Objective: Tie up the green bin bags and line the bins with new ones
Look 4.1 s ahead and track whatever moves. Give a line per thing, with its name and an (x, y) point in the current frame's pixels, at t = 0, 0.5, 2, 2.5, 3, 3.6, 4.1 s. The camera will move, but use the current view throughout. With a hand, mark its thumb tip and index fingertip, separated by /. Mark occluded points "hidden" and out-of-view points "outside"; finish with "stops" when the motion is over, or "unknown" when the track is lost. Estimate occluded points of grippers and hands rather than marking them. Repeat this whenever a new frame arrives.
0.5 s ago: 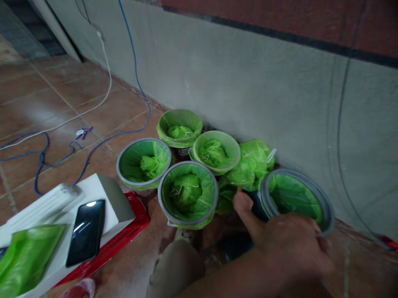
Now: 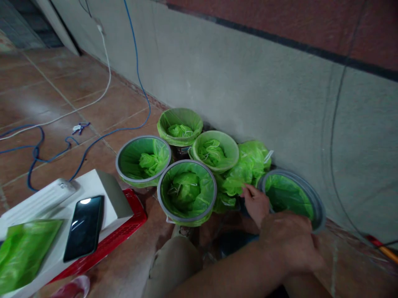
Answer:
empty green bin bag: hidden (316, 204) outside outside outside outside outside
left hand: (321, 244)/(319, 239) (333, 233)/(327, 189) (303, 223)/(294, 208) outside (317, 217)/(316, 203) (280, 196)/(283, 182) (271, 186)/(268, 177)
right hand: (239, 189)/(237, 188) (351, 222)/(343, 209) unknown

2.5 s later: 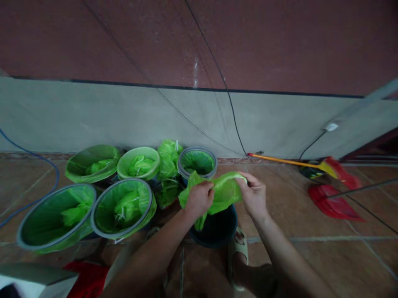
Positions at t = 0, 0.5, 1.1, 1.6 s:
empty green bin bag: (219, 194) (203, 187) (209, 178) (205, 183)
left hand: (213, 190)/(215, 192) (167, 163)/(167, 157) (158, 165)/(157, 157) (151, 163)/(151, 160)
right hand: (234, 178)/(232, 175) (245, 189)/(237, 181) (251, 181)/(251, 177) (252, 192)/(245, 183)

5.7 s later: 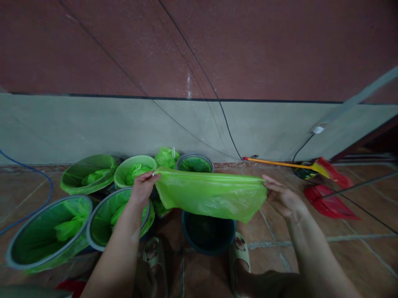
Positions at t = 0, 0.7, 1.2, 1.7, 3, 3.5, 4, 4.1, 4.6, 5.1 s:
empty green bin bag: (210, 194) (199, 196) (203, 207) (192, 206) (206, 226) (217, 224) (222, 231) (223, 232) (222, 224) (217, 223)
left hand: (163, 176)/(160, 176) (150, 168)/(149, 169) (158, 186)/(156, 166) (170, 187)/(167, 168) (205, 205)/(202, 198) (197, 213)/(202, 203) (200, 214)/(210, 210) (200, 215)/(213, 208) (190, 216)/(192, 216) (193, 212)/(186, 212)
right hand: (263, 184)/(261, 178) (249, 189)/(249, 191) (239, 197)/(238, 194) (214, 230)/(211, 221) (207, 212)/(207, 214) unknown

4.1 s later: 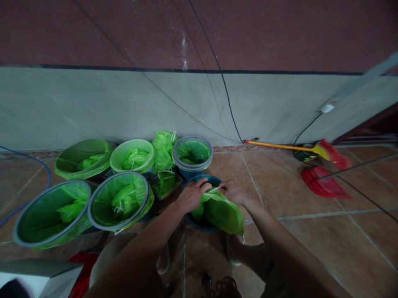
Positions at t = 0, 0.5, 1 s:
empty green bin bag: (220, 211) (219, 204) (214, 204)
left hand: (198, 196)/(211, 190) (188, 197)/(190, 198) (191, 194)/(184, 194)
right hand: (219, 189)/(218, 194) (235, 179)/(235, 183) (233, 186)/(232, 176)

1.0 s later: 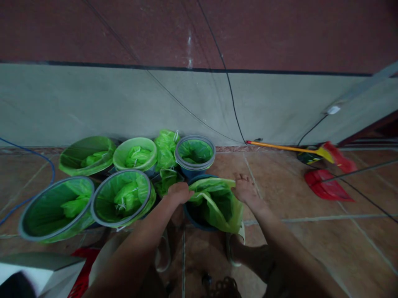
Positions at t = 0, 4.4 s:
left hand: (193, 193)/(186, 193) (192, 228)/(189, 227)

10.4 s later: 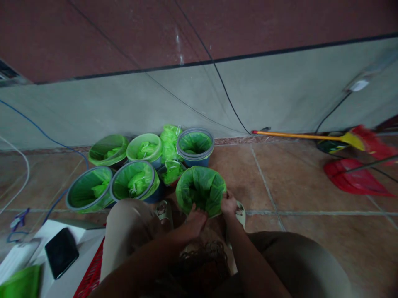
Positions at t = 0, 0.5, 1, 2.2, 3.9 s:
left hand: (203, 221)/(205, 218) (206, 204)/(200, 193) (209, 187)/(209, 189) (209, 176)/(212, 179) (221, 183)/(220, 184)

